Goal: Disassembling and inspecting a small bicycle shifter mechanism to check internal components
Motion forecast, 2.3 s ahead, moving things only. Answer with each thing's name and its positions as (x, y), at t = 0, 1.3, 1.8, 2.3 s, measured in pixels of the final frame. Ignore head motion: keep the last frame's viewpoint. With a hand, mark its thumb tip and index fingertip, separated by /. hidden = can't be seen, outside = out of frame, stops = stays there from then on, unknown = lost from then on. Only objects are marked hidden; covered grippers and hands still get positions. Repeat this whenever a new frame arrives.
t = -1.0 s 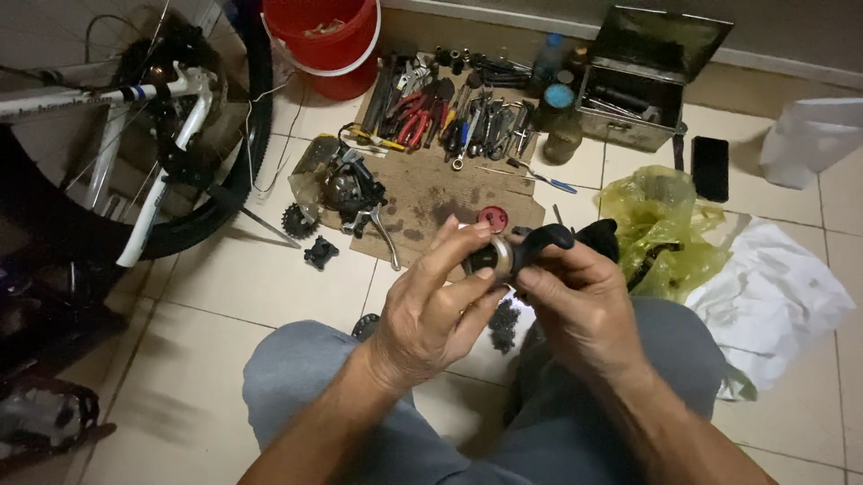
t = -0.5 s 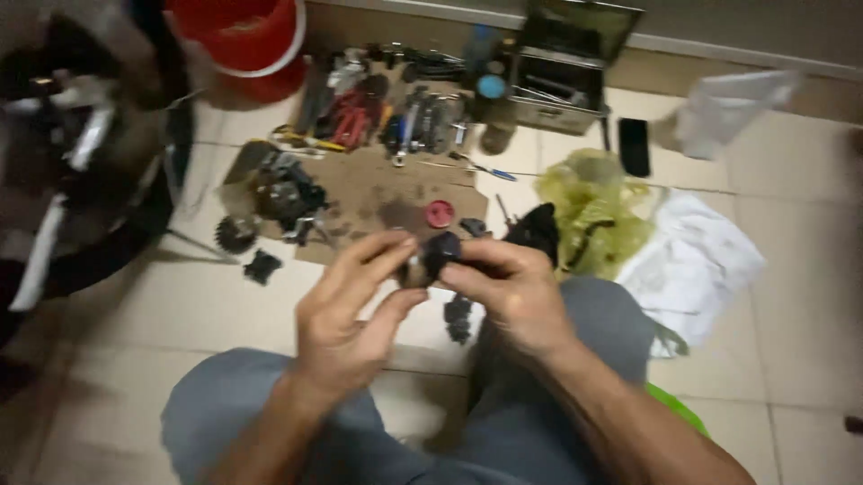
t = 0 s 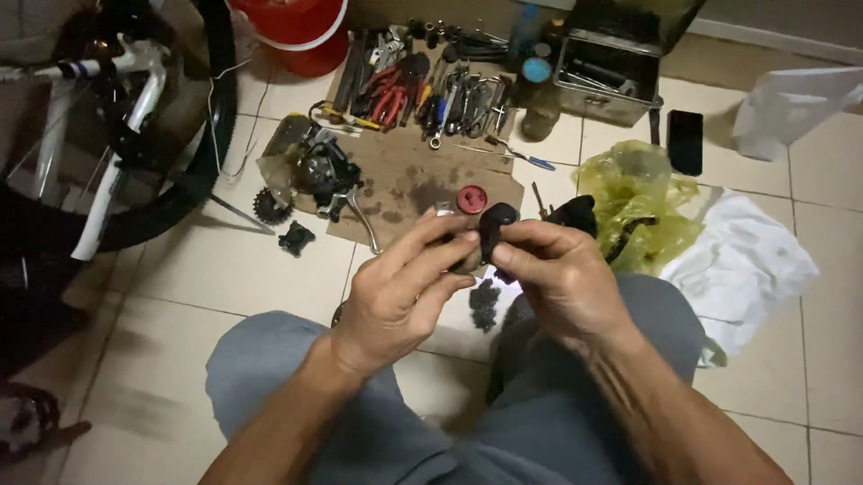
left hand: (468, 272)/(473, 239) (483, 284)/(487, 257) (486, 284)/(459, 233) (484, 278)/(478, 241)

